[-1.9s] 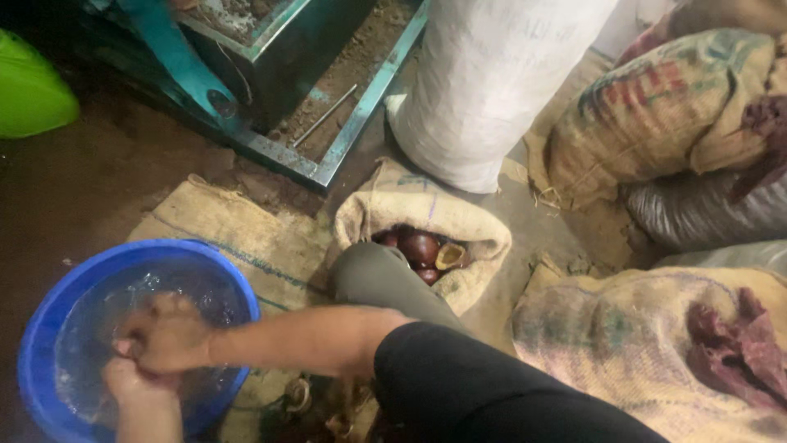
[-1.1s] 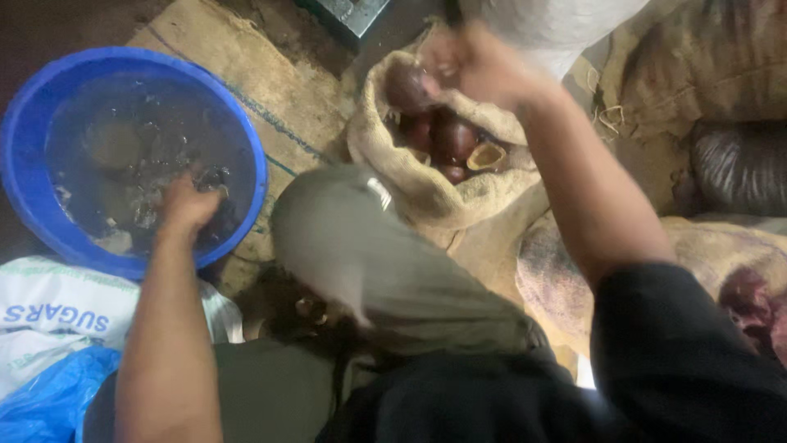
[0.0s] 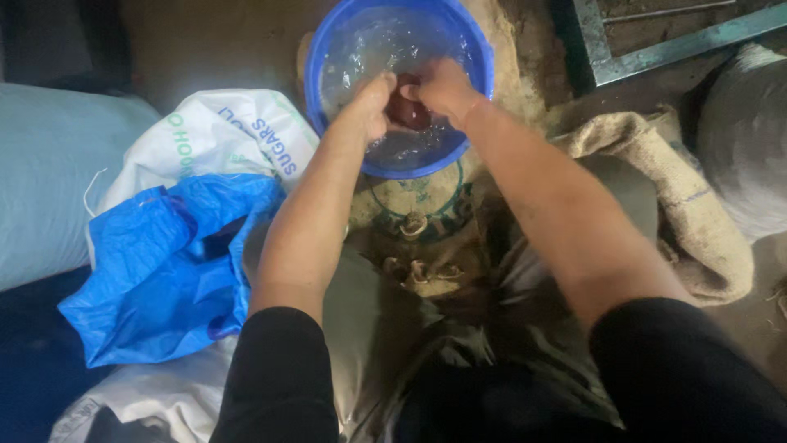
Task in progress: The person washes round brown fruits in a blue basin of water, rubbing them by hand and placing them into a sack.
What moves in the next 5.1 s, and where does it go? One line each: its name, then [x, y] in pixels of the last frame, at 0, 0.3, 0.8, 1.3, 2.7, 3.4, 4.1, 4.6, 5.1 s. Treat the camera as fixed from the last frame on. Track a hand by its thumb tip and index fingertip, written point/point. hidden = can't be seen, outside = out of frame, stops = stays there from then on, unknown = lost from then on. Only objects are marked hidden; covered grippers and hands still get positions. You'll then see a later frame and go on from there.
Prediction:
brown dried coconut half: [408, 106] [416, 135] [402, 87] [397, 71] [397, 81] [418, 82] [415, 125] [422, 61] [519, 119]
left hand: [393, 79]/[408, 91] [416, 105]/[425, 114] [386, 68]/[413, 77] [370, 52]/[390, 50] [382, 39]/[404, 45] [422, 79]/[411, 71] [409, 128]/[408, 125] [393, 90]/[406, 83] [406, 134]/[396, 113]
right hand: [404, 100]/[408, 88] [412, 132]/[418, 121] [407, 105]/[394, 93] [406, 121]/[372, 78] [417, 75]/[399, 27] [436, 85]/[435, 72] [422, 112]/[421, 107] [401, 94]/[422, 62] unknown

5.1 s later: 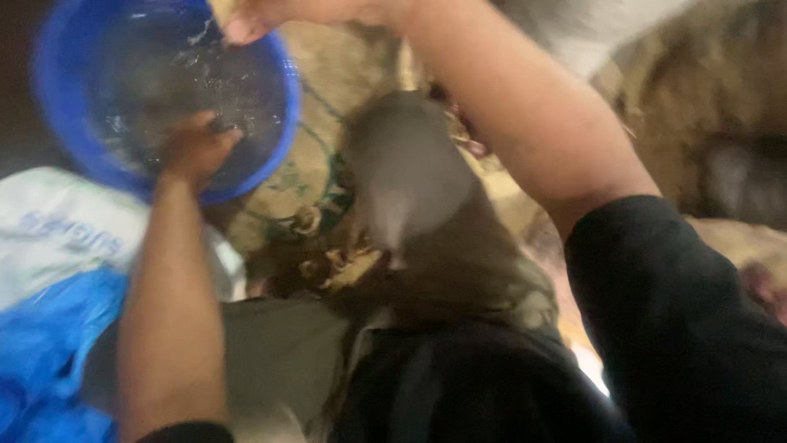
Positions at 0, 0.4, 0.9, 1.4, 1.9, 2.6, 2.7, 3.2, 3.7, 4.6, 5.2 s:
brown dried coconut half: [328, 86] [421, 102] hidden hidden hidden hidden hidden hidden hidden hidden hidden
brown dried coconut half: hidden hidden hidden [134, 82] [131, 91] [173, 113] [172, 113] [147, 101] [189, 125] [201, 122] [128, 80]
left hand: [234, 140]/[213, 121] [227, 161]/[210, 149] [240, 110]/[231, 106] [156, 81]/[150, 66] [119, 81]/[134, 88] [163, 110]/[163, 121] [158, 112]/[164, 114] [143, 114]/[142, 105] [177, 132]/[177, 119] [182, 127]/[186, 128] [140, 83]/[115, 46]

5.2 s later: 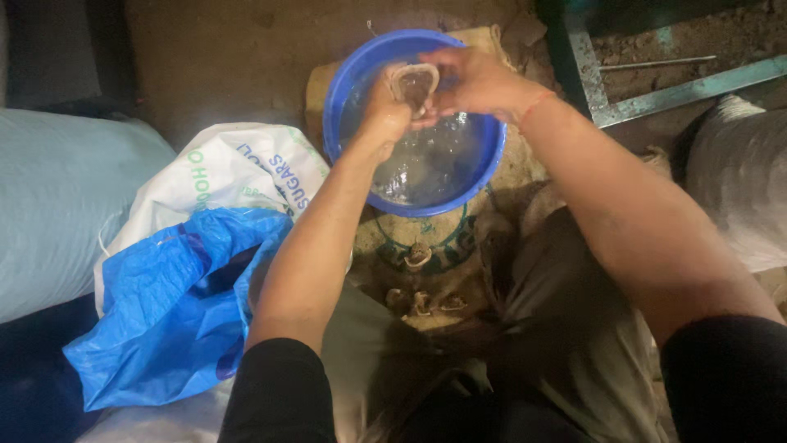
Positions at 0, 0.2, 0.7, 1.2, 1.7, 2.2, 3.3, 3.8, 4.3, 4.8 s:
brown dried coconut half: [414, 89] [429, 89] [433, 82] [416, 75] [424, 96] [417, 56] [408, 154] [390, 140] [425, 102] [441, 83]
left hand: [418, 93]/[417, 64] [428, 79]/[429, 77] [425, 69]/[430, 57] [434, 64]/[424, 50] [438, 103]/[414, 14] [344, 33]/[407, 4] [408, 145]/[403, 143] [388, 141]/[388, 140] [419, 100]/[411, 98] [430, 83]/[424, 94]
right hand: [431, 104]/[420, 60] [444, 98]/[434, 75] [456, 50]/[453, 63] [475, 11]/[474, 38] [412, 63]/[425, 74] [434, 50]/outside [425, 126]/[431, 120] [421, 155]/[408, 142] [447, 128]/[422, 87] [456, 120]/[431, 62]

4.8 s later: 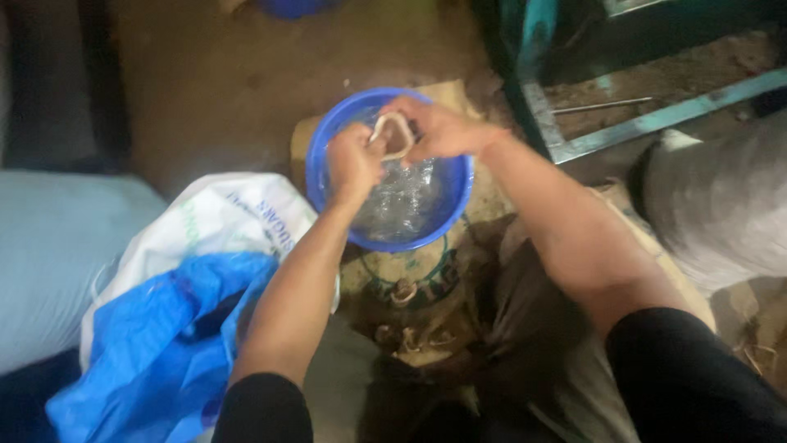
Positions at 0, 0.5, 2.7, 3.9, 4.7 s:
brown dried coconut half: [392, 137] [384, 143] hidden hidden [534, 224]
brown dried coconut half: hidden hidden hidden [370, 152] [577, 230]
left hand: [383, 136]/[379, 146] [377, 145]/[372, 135] [379, 177]/[368, 177] [368, 147]/[355, 142] [368, 197]/[355, 170]

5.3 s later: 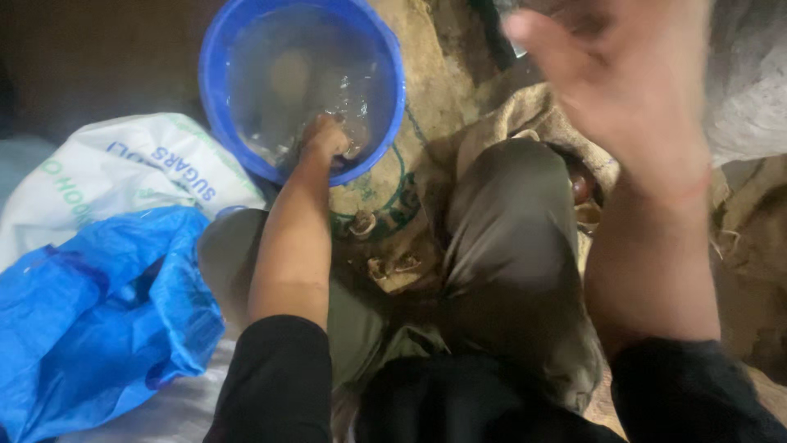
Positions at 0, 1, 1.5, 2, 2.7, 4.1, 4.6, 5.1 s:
large chipped coconut half: hidden [341, 44] [338, 54] [357, 55] [356, 16] [328, 28] [309, 75] [309, 79]
left hand: [340, 144]/[336, 138] [335, 59]/[334, 44] [328, 54]/[321, 26] [351, 60]/[352, 54] [342, 55]/[325, 13] [272, 28]/[306, 11] [246, 41]/[286, 44] [256, 53]/[279, 53]
right hand: [536, 44]/[553, 20] [356, 100]/[326, 3] [359, 91]/[329, 12] [340, 12]/[359, 44] [354, 51]/outside [335, 53]/[329, 33] [334, 96]/[328, 92] [333, 87]/[324, 79]

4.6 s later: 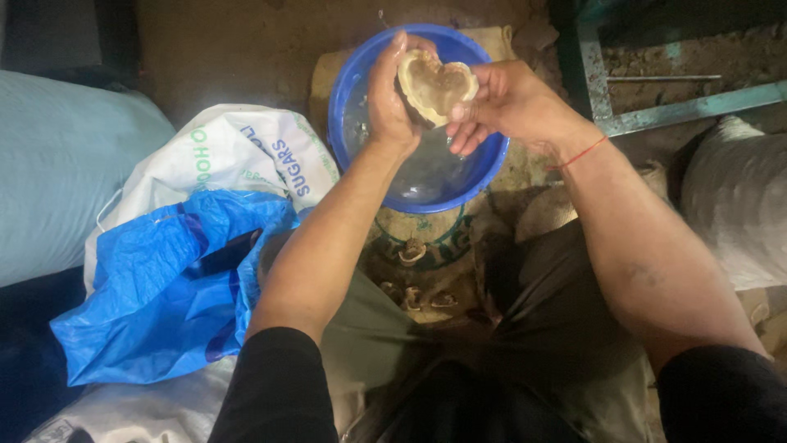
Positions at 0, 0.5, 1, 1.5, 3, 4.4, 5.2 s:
large chipped coconut half: [435, 87] [437, 90] [425, 96] [434, 100] [443, 114] [421, 92] [439, 96]
left hand: [394, 44]/[423, 57] [403, 56]/[418, 62] [387, 52]/[413, 65] [398, 51]/[413, 73] [390, 43]/[427, 81] [367, 35]/[406, 51] [364, 44]/[428, 79]
right hand: [453, 110]/[445, 106] [458, 102]/[448, 94] [444, 134]/[439, 80] [454, 127]/[444, 75] [463, 76]/[463, 77] [455, 232]/[452, 205] [455, 99]/[448, 111]

